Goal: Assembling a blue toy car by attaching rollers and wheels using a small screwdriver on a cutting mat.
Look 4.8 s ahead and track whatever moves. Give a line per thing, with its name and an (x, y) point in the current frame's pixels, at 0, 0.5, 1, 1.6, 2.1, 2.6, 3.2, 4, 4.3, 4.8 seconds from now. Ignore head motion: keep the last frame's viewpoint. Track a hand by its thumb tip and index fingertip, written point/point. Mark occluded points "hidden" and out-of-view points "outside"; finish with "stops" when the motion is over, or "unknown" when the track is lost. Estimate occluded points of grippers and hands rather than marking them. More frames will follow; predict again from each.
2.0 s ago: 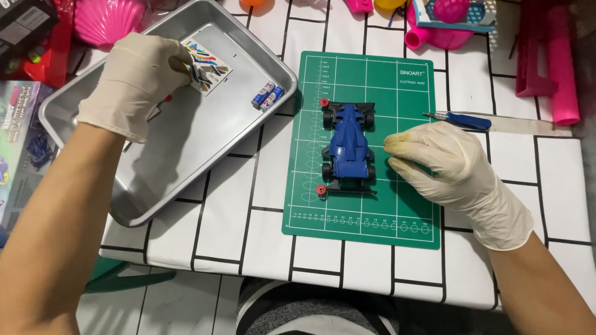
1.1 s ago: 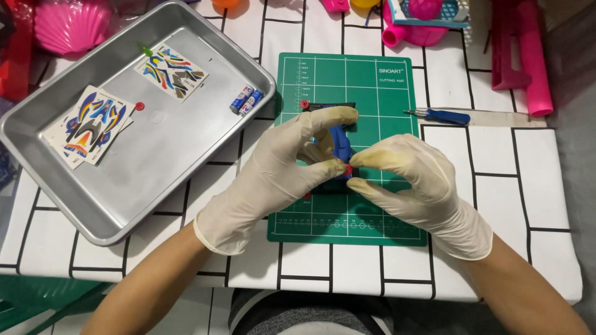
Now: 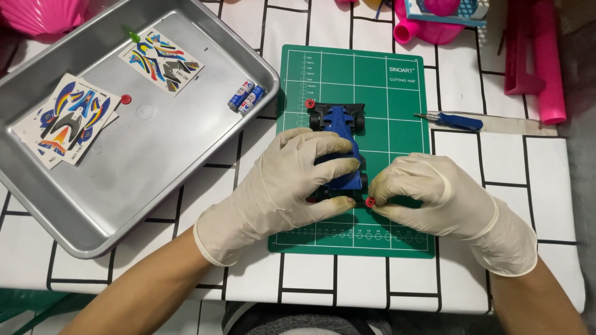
red roller: (126, 99) (126, 99) (126, 99) (126, 99) hidden hidden (181, 91) (365, 170) (383, 138) (365, 104)
left hand: (355, 207)/(357, 167) (355, 206)/(355, 166) (356, 205)/(356, 166) (356, 206)/(357, 165) (139, 92)/(148, 76) (121, 99)/(128, 81) (166, 80)/(176, 67) (359, 162)/(369, 149) (342, 139)/(352, 121) (342, 146)/(348, 136)
right hand: (369, 202)/(379, 203) (367, 201)/(372, 201) (365, 211)/(373, 196) (371, 200)/(377, 195) (381, 182)/(385, 182) (395, 174)/(394, 172) (396, 163)/(395, 164) (360, 170)/(375, 162) (384, 134)/(394, 130) (364, 106)/(368, 98)

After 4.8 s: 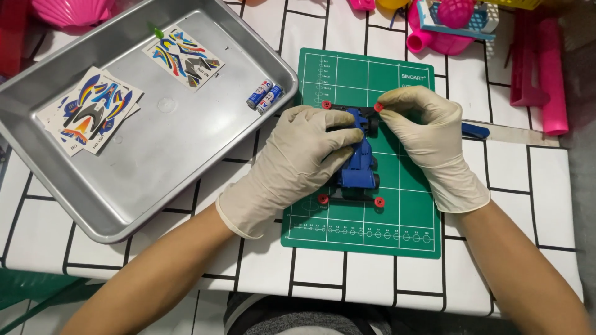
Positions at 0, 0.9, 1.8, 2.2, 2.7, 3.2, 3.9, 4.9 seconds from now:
small blue screwdriver: (470, 129) (470, 129) (470, 129) (470, 129) (470, 129) (464, 128) (467, 126) (403, 155)
left hand: (356, 146)/(363, 137) (354, 148)/(362, 137) (353, 149)/(362, 136) (354, 149)/(362, 137) (354, 137)/(362, 117) (200, 71)/(202, 47) (206, 58)/(220, 45) (332, 144)/(359, 104)
right hand: (378, 109)/(382, 101) (380, 109)/(375, 106) (381, 108)/(378, 96) (381, 107)/(383, 98) (487, 114)/(474, 97) (467, 136)/(458, 120) (459, 131)/(455, 119) (416, 152)/(400, 145)

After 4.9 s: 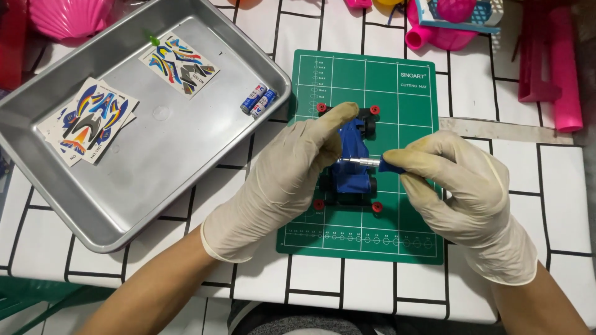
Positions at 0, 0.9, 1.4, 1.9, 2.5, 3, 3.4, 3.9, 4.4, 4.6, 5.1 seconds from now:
small blue screwdriver: (389, 165) (379, 166) (399, 163) (404, 170) (409, 171) (433, 169) (402, 193) (395, 194) (392, 196) stops
tiny metal screw: hidden hidden hidden hidden (358, 176) (374, 176) (379, 205) stops
left hand: (325, 149)/(349, 109) (316, 154)/(354, 116) (332, 153)/(354, 111) (346, 162)/(369, 123) (350, 168)/(370, 121) (361, 181)/(369, 138) (364, 221)/(381, 161) (360, 212)/(376, 159) (361, 206)/(373, 159) stops
right hand: (410, 157)/(393, 151) (406, 155)/(384, 157) (396, 168)/(417, 142) (408, 175)/(442, 150) (406, 178)/(450, 142) (427, 177)/(480, 133) (398, 195)/(398, 184) (394, 194)/(405, 179) (389, 198)/(402, 180) (403, 189)/(398, 176) (400, 195)/(399, 179)

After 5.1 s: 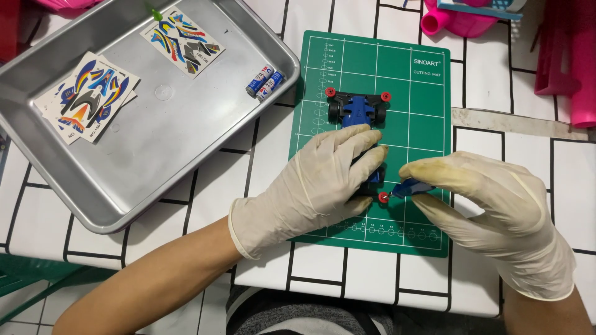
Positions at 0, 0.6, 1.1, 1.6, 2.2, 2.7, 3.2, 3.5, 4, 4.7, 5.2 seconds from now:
small blue screwdriver: (409, 188) (419, 199) (407, 191) (405, 191) (407, 193) (404, 194) (403, 193) (406, 194) (414, 196) (467, 155) (471, 142)
left hand: (368, 196)/(383, 149) (366, 195)/(381, 151) (367, 195)/(382, 150) (366, 194)/(381, 152) (368, 195)/(382, 152) (367, 195)/(382, 153) (367, 196)/(384, 153) (366, 196)/(383, 152) (367, 198)/(383, 153) (211, 15)/(222, 6) (211, 19)/(228, 14)
right hand: (411, 186)/(412, 169) (405, 216)/(433, 189) (415, 183)/(408, 173) (410, 192)/(405, 173) (409, 192)/(407, 176) (401, 207)/(407, 177) (401, 194)/(406, 180) (400, 196)/(410, 181) (393, 206)/(414, 179) (452, 164)/(509, 138) (458, 144)/(488, 124)

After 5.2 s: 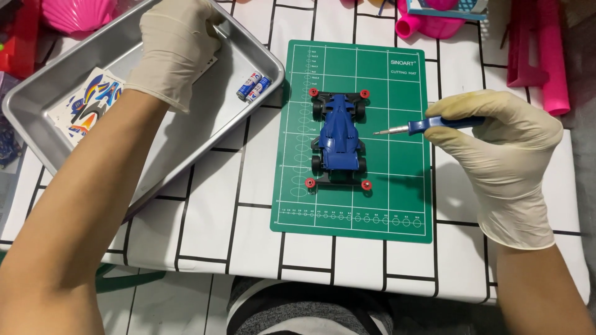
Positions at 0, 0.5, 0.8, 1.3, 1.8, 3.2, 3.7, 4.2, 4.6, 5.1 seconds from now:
small blue screwdriver: (432, 125) (433, 122) (412, 144) (394, 157) (391, 159) (383, 171) (389, 164) (388, 166) stops
tiny metal screw: hidden hidden hidden (334, 156) (335, 160) hidden hidden (324, 162) stops
left hand: (204, 34)/(219, 30) (236, 48)/(248, 11) (325, 145)/(340, 105) (328, 155)/(335, 111) (330, 157)/(342, 116) (329, 160)/(339, 111) (322, 166)/(336, 111) (333, 165)/(333, 114) stops
right hand: (421, 128)/(445, 107) (424, 125)/(446, 105) (403, 153)/(428, 122) (384, 165)/(408, 142) (379, 168)/(401, 147) (387, 181)/(399, 156) (394, 173)/(412, 149) (395, 176)/(410, 158) (393, 174)/(414, 153) (395, 180)/(415, 160)

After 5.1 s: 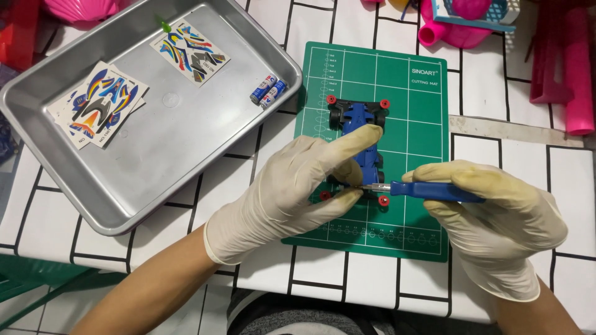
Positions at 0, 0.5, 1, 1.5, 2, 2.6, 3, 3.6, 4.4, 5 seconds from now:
small blue screwdriver: (420, 190) (420, 188) (417, 189) (416, 189) (350, 188) (340, 186) (338, 187) (338, 189) (335, 193) (333, 195)
tiny metal screw: (354, 185) (353, 185) (352, 187) (351, 189) (320, 198) (316, 196) (316, 197) (318, 197) hidden hidden
left hand: (362, 182)/(371, 133) (353, 183)/(362, 149) (351, 177)/(366, 152) (332, 186)/(338, 163) (302, 184)/(299, 207) (316, 181)/(318, 190) (316, 182)/(318, 186) (316, 203)/(327, 192) (316, 202)/(328, 199) (317, 199)/(327, 198)
right hand: (424, 202)/(449, 183) (430, 200)/(457, 177) (426, 202)/(450, 178) (426, 201)/(447, 174) (355, 187)/(356, 169) (348, 181)/(343, 166) (346, 185)/(343, 168) (343, 189)/(344, 178) (341, 194)/(341, 182) (337, 194)/(338, 186)

